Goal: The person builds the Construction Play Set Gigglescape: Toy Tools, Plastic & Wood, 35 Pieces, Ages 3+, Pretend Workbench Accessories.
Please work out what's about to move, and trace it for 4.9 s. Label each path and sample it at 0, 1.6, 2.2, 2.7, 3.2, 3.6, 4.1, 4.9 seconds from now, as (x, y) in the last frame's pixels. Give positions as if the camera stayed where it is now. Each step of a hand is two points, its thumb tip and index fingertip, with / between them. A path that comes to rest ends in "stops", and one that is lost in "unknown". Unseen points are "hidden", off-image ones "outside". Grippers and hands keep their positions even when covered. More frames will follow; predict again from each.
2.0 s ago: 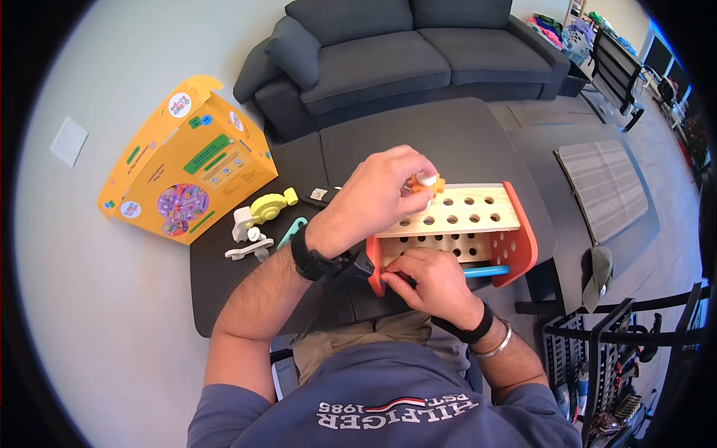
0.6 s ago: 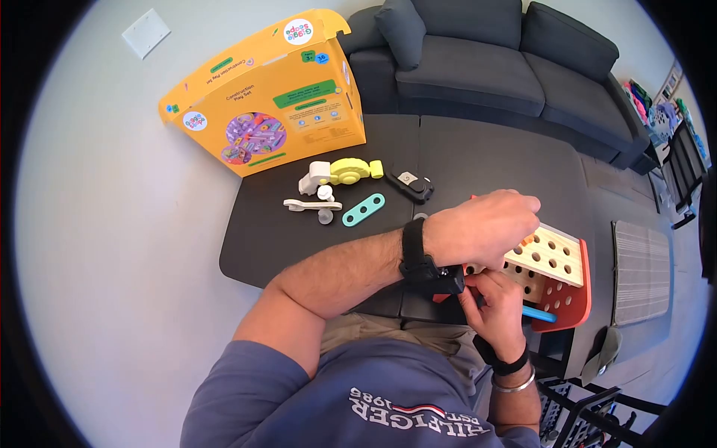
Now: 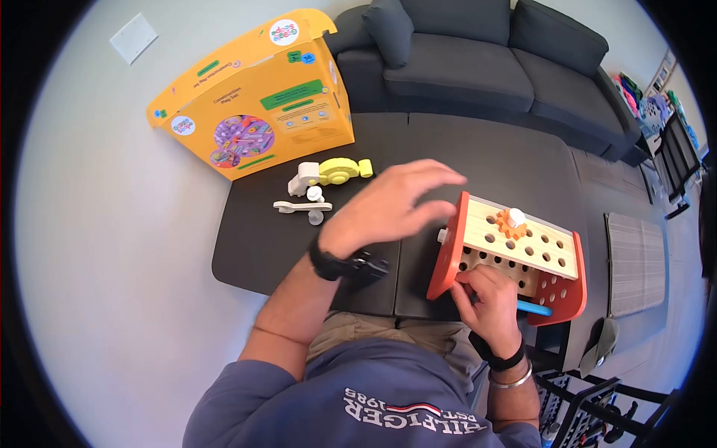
gray toy bolt: (316, 216) hidden (383, 229) (473, 284) (567, 238) (548, 235) stops
gray round toy nut: (413, 219) (413, 219) (413, 219) (413, 219) (413, 219) (413, 219) (424, 220) (524, 268)
left hand: (450, 208)/(462, 176) (312, 222)/(313, 206) (390, 240)/(392, 219) (465, 300)/(475, 288) (423, 238)/(425, 218) (410, 247)/(416, 230) (424, 247)/(428, 228) (491, 324)/(510, 305)
right hand: (452, 281)/(458, 279) (451, 282)/(459, 281) (453, 280)/(462, 280) (454, 300)/(477, 269) (565, 245)/(579, 232) (549, 237)/(554, 228) (501, 269)/(511, 259) (533, 268)/(538, 256)

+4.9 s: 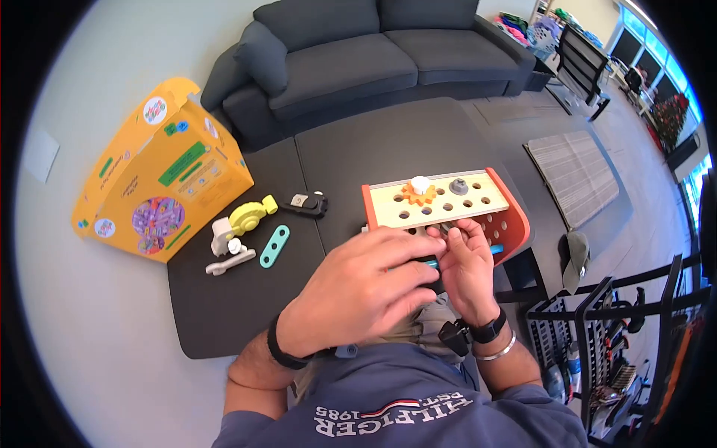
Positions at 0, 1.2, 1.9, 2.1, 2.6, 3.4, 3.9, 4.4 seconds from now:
left hand: (422, 296)/(428, 271) (470, 179)/(465, 174) (473, 175)/(458, 174) (473, 176)/(460, 174) (470, 179)/(462, 178) (462, 173)/(453, 171) (459, 175)/(457, 173) (476, 189)/(472, 184)
right hand: (454, 225)/(454, 212) (455, 205)/(457, 181) (454, 203)/(454, 182) (454, 203)/(457, 182) (452, 205)/(455, 183) (459, 198)/(455, 179) stops

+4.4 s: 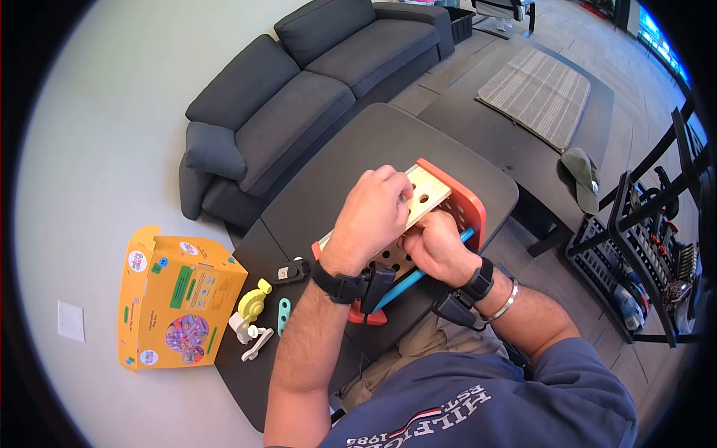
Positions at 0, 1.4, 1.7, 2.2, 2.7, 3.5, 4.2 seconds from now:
wooden toy workbench with orange sides: (401, 236) (408, 230) (410, 231) (409, 230) (393, 233) (390, 241) (366, 218)
white toy bolt: hidden hidden hidden hidden hidden (354, 219) (386, 259)
gray toy bolt: hidden hidden hidden hidden hidden (383, 204) (407, 231)
left hand: (407, 193)/(403, 189) (401, 195)/(393, 188) (399, 191)/(392, 185) (404, 187)/(400, 188) (371, 190)/(364, 182) (342, 266)/(335, 265) (351, 290)/(331, 273)
right hand: (406, 205)/(395, 190) (415, 204)/(398, 186) (414, 204)/(401, 185) (411, 204)/(395, 190) (374, 257)/(363, 242) (451, 160)/(439, 164) (452, 209)/(428, 177)

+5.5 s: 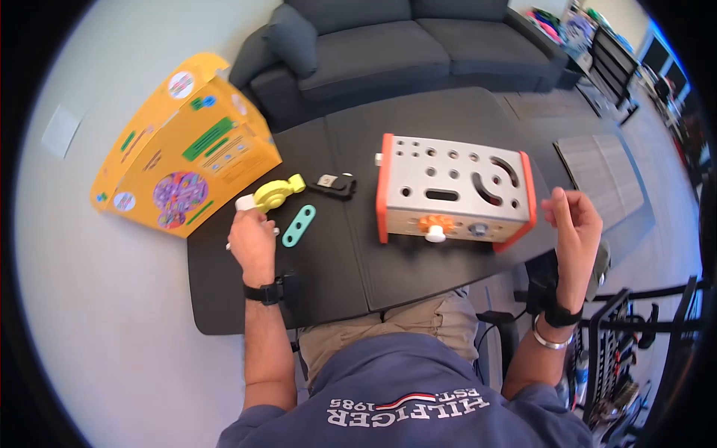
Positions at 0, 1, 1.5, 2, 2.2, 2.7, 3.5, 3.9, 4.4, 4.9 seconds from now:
white toy bolt: hidden (475, 238) (530, 191) (527, 196) stops
left hand: (270, 221)/(260, 217) (481, 258)/(487, 245) (418, 212)/(413, 196) (415, 217)/(415, 199) (415, 218)/(416, 200) (414, 216)/(415, 200) (408, 215)/(414, 200) stops
right hand: (557, 185)/(551, 197) (482, 248)/(481, 214) (525, 200)/(529, 175) (515, 202)/(529, 179) (515, 202)/(532, 173) (526, 200)/(528, 188) (533, 195)/(537, 183) (532, 196)/(536, 179) stops

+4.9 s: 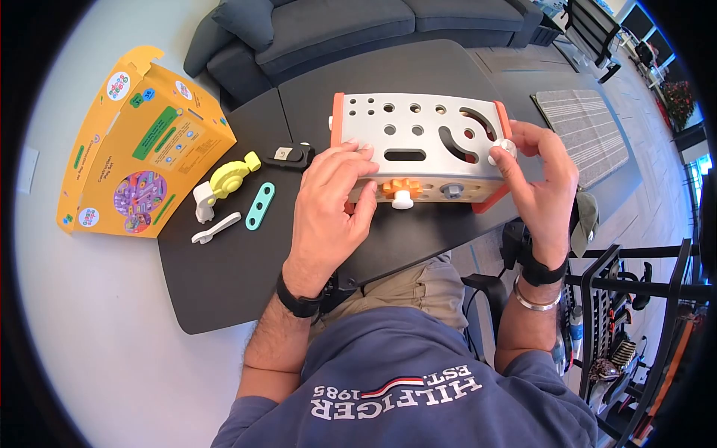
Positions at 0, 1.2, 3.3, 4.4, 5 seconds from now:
right hand: (509, 151)/(511, 128) (512, 154)/(511, 136) (511, 151)/(502, 137) (494, 160)/(494, 142) (517, 157)/(501, 141)

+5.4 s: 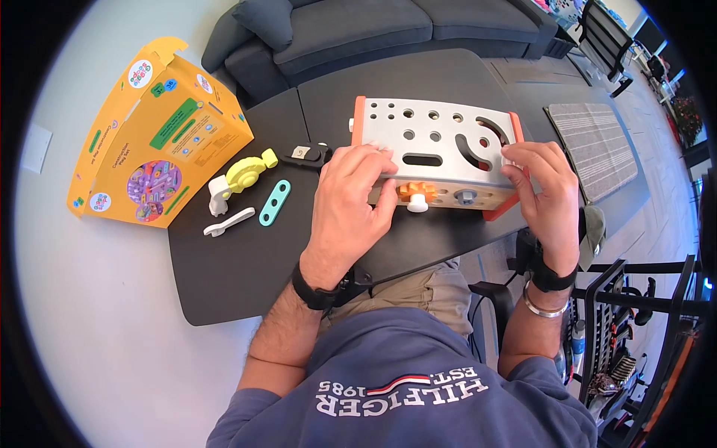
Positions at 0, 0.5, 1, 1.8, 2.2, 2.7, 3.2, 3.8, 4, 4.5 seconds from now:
yellow and white toy drill: (242, 175) (242, 175) (242, 175) (242, 175) (242, 175) (242, 175) (243, 174) (330, 107) (351, 107) (370, 115)
left hand: (386, 178)/(389, 166) (383, 188)/(384, 177) (382, 193)/(383, 181) unknown
right hand: (524, 170)/(509, 155) (514, 181)/(508, 159) (506, 170)/(502, 150) (487, 202)/(516, 156) (489, 196)/(519, 158) (507, 165)/(514, 160) (502, 170)/(511, 156) (498, 166)/(516, 139) (504, 173)/(523, 149) (498, 175)/(511, 152)

